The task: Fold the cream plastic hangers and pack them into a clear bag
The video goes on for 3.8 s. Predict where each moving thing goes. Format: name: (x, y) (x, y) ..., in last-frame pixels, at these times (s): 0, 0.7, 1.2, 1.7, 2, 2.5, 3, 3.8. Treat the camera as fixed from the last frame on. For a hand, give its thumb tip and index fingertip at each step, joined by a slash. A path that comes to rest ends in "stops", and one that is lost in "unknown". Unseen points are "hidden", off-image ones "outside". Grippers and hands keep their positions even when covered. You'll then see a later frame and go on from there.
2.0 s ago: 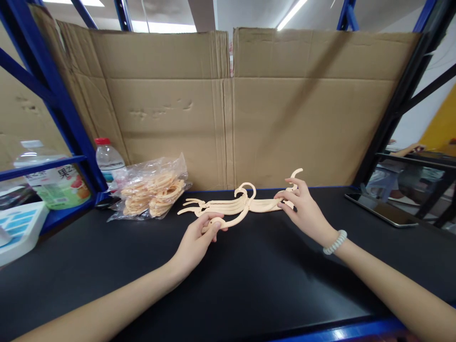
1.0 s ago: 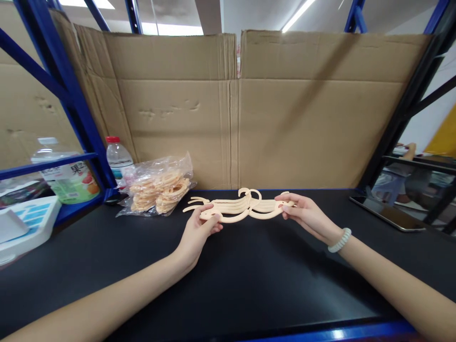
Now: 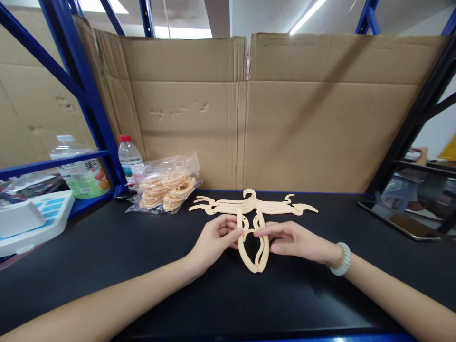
cream folding plastic hanger: (254, 245) (255, 241) (258, 240) (256, 235) (257, 238) (251, 239) (249, 238) (247, 241)
left hand: (246, 230)/(243, 223) (249, 237)/(246, 230) (252, 243)/(254, 231) (249, 237)/(251, 224) (250, 242)/(255, 226) (243, 242)/(251, 224) (248, 260)/(249, 226) (251, 270)/(257, 230)
right hand: (270, 250)/(254, 237) (273, 259)/(257, 236) (272, 263)/(253, 230) (272, 258)/(260, 233) (269, 260)/(259, 235) (266, 263)/(253, 233) (265, 270)/(255, 230) (267, 266)/(254, 233)

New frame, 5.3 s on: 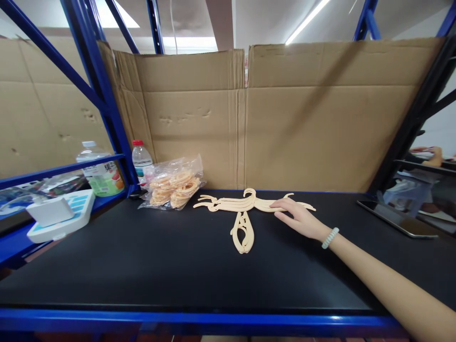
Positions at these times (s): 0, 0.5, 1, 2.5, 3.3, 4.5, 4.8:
cream folding plastic hanger: (254, 202) (254, 202) (254, 202) (261, 188) (250, 198) (251, 207) (252, 229)
right hand: (276, 213)/(269, 209) (290, 202)/(284, 198) (291, 201)/(286, 200) (285, 203)/(281, 199) (282, 209)/(277, 209) (279, 206)/(274, 198) (270, 210)/(276, 202)

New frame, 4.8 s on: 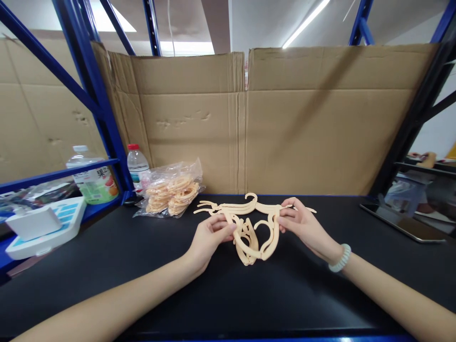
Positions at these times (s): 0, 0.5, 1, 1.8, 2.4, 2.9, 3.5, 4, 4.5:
cream folding plastic hanger: (247, 244) (247, 244) hidden hidden (247, 241) (244, 239) (243, 238) stops
cream folding plastic hanger: (256, 238) (252, 245) (253, 245) (251, 245) (270, 238) (265, 240) stops
left hand: (238, 226)/(235, 221) (243, 231)/(239, 225) (247, 241)/(244, 237) (245, 241)/(248, 235) (249, 276)/(260, 255) (246, 269)/(256, 253) (245, 267)/(253, 251) (244, 266)/(253, 249) (242, 257)/(252, 243)
right hand: (277, 219)/(282, 209) (265, 246)/(251, 245) (265, 260)/(247, 238) (268, 262)/(252, 251) (269, 234)/(265, 234) (269, 259)/(259, 234) stops

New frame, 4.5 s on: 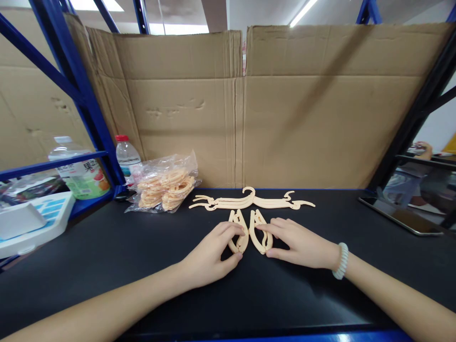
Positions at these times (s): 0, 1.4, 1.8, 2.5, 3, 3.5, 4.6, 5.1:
cream folding plastic hanger: (254, 199) (254, 199) (254, 199) (254, 199) (254, 199) (254, 199) (253, 196) (267, 179)
left hand: (239, 253)/(249, 238) (238, 249)/(247, 236) (238, 250)/(247, 236) (237, 249)/(246, 237) (237, 249)/(246, 236) (233, 232)/(237, 224) (225, 218)/(228, 218) (215, 211)/(211, 198)
right hand: (266, 252)/(255, 228) (267, 254)/(257, 231) (267, 254)/(256, 231) (267, 254)/(258, 231) (268, 255)/(258, 234) (285, 208)/(280, 205) (287, 206)/(287, 208) (302, 198)/(299, 195)

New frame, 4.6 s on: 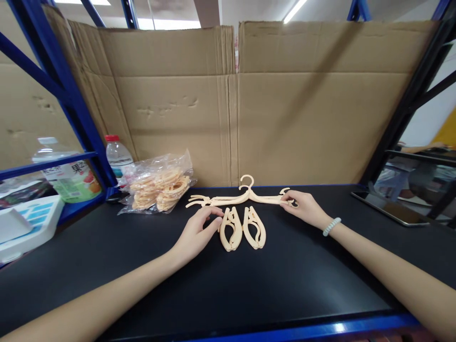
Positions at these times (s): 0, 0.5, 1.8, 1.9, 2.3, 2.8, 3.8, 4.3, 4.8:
cream folding plastic hanger: (249, 194) (262, 176) (240, 192) (240, 193) (247, 213) (246, 241) (246, 241) (247, 245) (274, 220)
left hand: (221, 217)/(225, 217) (211, 210)/(206, 198) (219, 212)/(215, 203) (219, 212)/(213, 204) (221, 215)/(211, 203) (238, 231)/(232, 221) (240, 235)/(239, 225) (240, 234)/(239, 228) (243, 257)/(252, 233)
right hand: (282, 203)/(283, 204) (296, 194)/(294, 192) (282, 206)/(277, 205) (279, 208)/(276, 201) (289, 195)/(289, 189) (262, 241)/(258, 241) (265, 261)/(247, 240) (267, 273)/(249, 246) (276, 211)/(270, 215)

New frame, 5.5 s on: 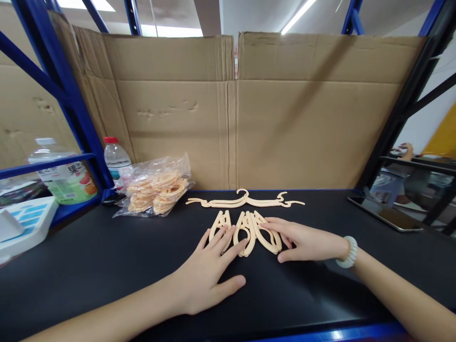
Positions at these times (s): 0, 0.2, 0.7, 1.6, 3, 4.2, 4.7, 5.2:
right hand: (280, 262)/(257, 226) (275, 261)/(258, 227) (269, 260)/(258, 225) (266, 254)/(256, 225) (275, 228)/(267, 214) (270, 250)/(257, 218) (283, 205)/(278, 199) (281, 210)/(274, 205)

